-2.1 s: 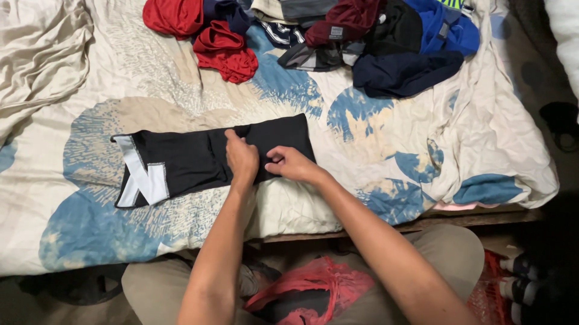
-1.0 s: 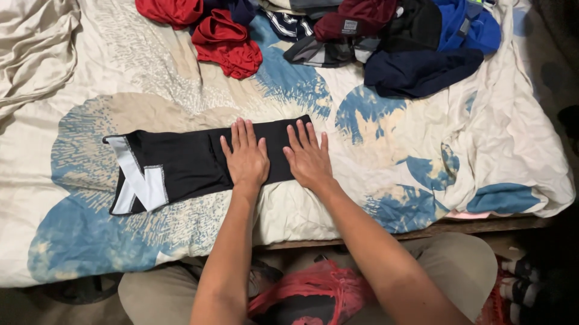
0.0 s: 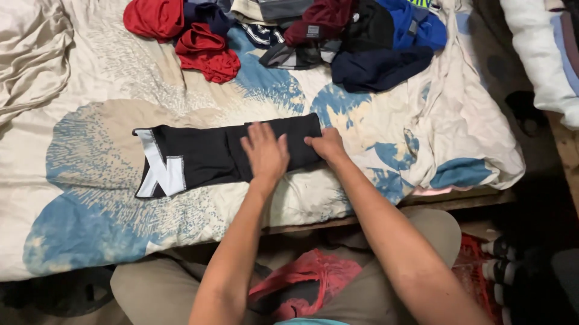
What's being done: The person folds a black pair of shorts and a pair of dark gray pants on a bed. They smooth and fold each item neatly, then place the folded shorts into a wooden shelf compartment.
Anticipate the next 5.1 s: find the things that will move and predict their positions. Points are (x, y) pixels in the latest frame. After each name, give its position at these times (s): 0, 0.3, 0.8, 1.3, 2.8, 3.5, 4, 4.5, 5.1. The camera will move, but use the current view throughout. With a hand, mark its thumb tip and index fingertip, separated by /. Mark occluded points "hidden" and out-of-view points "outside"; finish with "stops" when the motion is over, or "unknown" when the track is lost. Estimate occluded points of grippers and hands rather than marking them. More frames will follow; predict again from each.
black garment with white lining: (226, 154) (224, 147) (209, 148) (228, 149) (220, 154) (223, 155) (245, 121) (255, 141) (258, 143)
left hand: (284, 136)/(266, 125) (269, 110)/(267, 117) (176, 148)/(173, 151) (196, 147)/(195, 153) (199, 148)/(180, 135) (212, 128)/(201, 139) (206, 109)/(211, 112) (245, 171)/(238, 180) (244, 184)/(239, 190)
right hand: (304, 142)/(316, 139) (254, 142)/(254, 130) (237, 151)/(253, 145) (260, 154)/(271, 151) (227, 151)/(235, 130) (231, 155)/(240, 144) (243, 146)/(236, 139) (284, 166)/(299, 156) (294, 172)/(297, 174)

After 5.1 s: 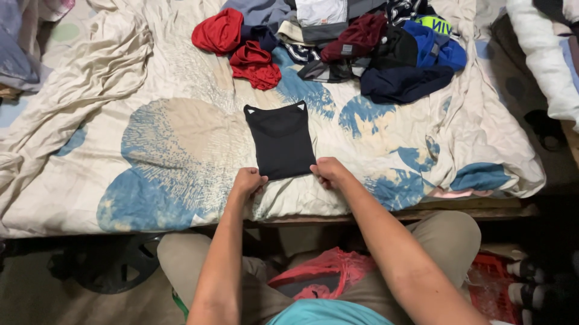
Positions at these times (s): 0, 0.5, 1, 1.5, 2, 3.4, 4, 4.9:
black garment with white lining: (281, 142) (279, 148) (277, 141) (277, 141) (280, 147) (290, 109) (322, 41) outside
left hand: (266, 178)/(262, 182) (259, 174)/(250, 170) (278, 147)/(266, 133) (272, 125)/(258, 113) (271, 135)/(254, 134) (272, 106)/(267, 82) (293, 51)/(291, 35) outside
right hand: (310, 168)/(313, 170) (314, 158)/(318, 155) (283, 147)/(288, 131) (276, 127)/(281, 114) (284, 130)/(302, 120) (302, 106)/(307, 81) (337, 48)/(341, 38) outside

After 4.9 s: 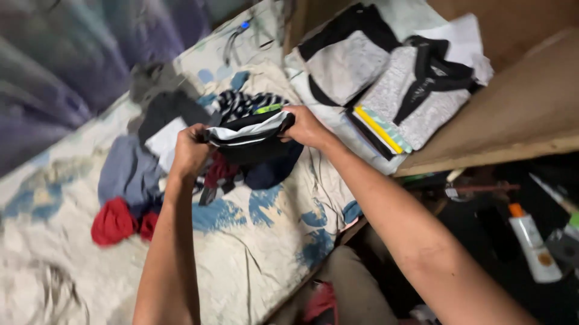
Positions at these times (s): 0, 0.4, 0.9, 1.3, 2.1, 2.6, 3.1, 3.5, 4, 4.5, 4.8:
black garment with white lining: (250, 138) (296, 110) (342, 99) (394, 91) (434, 88) (432, 79) (404, 112) stops
left hand: (215, 147)/(216, 135) (254, 101)/(258, 87) (316, 90)/(319, 73) (376, 64)/(377, 55) (426, 78)/(420, 71) (408, 78)/(398, 70) (412, 83)/(425, 63) (407, 86)/(417, 69) (353, 104)/(353, 85) (220, 161)/(207, 144) (184, 211)/(169, 195)
right hand: (274, 136)/(276, 122) (317, 116)/(324, 103) (365, 112)/(379, 94) (430, 79)/(449, 88) (460, 82)/(483, 88) (437, 94)/(463, 102) (421, 79)/(441, 73) (417, 82)/(437, 76) (363, 91)/(384, 76) (244, 146)/(252, 135) (211, 188)/(216, 176)

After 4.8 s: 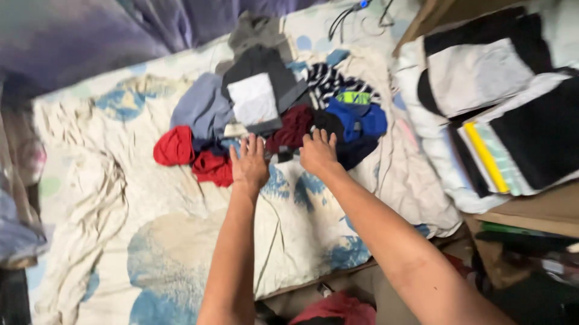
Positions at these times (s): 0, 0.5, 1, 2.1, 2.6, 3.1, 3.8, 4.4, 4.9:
dark gray pants: (258, 90) (258, 90) (235, 87) (226, 148) (235, 192) (232, 185) (235, 185) (222, 203) (194, 223)
left hand: (268, 161)/(259, 139) (242, 158)/(241, 145) (241, 144)/(239, 127) (203, 178)/(202, 172) (208, 189)/(200, 178) (201, 186)/(189, 176) (195, 187)/(198, 177) (194, 218)/(188, 212) (132, 226)/(119, 215)
right hand: (301, 149)/(308, 137) (258, 141)/(259, 137) (249, 117)/(251, 115) (219, 176)/(212, 167) (222, 201)/(213, 183) (209, 221)/(212, 208) (190, 231)/(194, 209) (202, 209)/(196, 182) (195, 215)/(189, 208)

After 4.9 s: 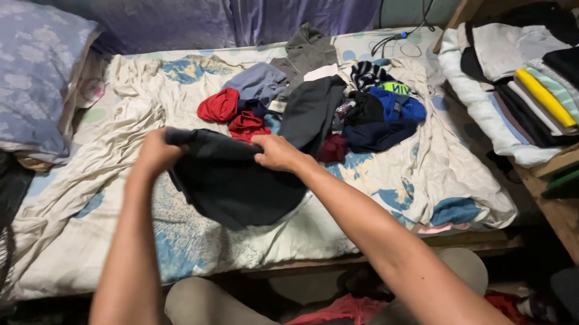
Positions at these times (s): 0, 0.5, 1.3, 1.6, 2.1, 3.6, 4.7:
dark gray pants: (249, 176) (242, 183) (245, 187) (248, 190) (247, 181) (221, 171) (223, 174)
left hand: (192, 153)/(184, 140) (213, 157)/(217, 153) (194, 163)/(198, 156) (189, 157)/(187, 158) (184, 156)/(167, 149) (262, 187)/(264, 175) (292, 202)/(296, 193)
right hand: (257, 159)/(251, 152) (254, 151)/(245, 143) (285, 154)/(281, 152) (309, 168)/(308, 163) (296, 121)/(294, 107) (295, 169)/(298, 172) (306, 168)/(312, 169)

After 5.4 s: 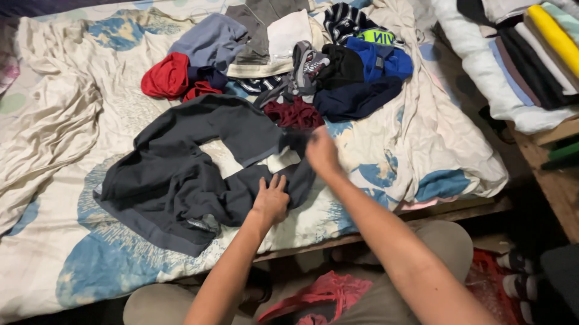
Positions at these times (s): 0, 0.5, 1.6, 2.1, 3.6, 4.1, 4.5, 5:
dark gray pants: (181, 172) (185, 159) (196, 142) (196, 142) (196, 142) (203, 155) (197, 134) (223, 140)
maroon garment: (293, 115) (293, 115) (298, 80) (305, 29) (312, 15) stops
left hand: (284, 213)/(282, 200) (297, 177)/(293, 165) (297, 92)/(299, 85) (303, 35)/(303, 34) (215, 153)/(207, 141) (167, 155)/(133, 149) (159, 102)/(132, 85) (205, 180)/(199, 183)
right hand: (313, 140)/(312, 137) (344, 131)/(347, 119) (299, 92)/(300, 89) (300, 37)/(305, 36) (239, 150)/(242, 133) (206, 135)/(215, 133) (230, 106)/(235, 93) (225, 193)/(215, 186)

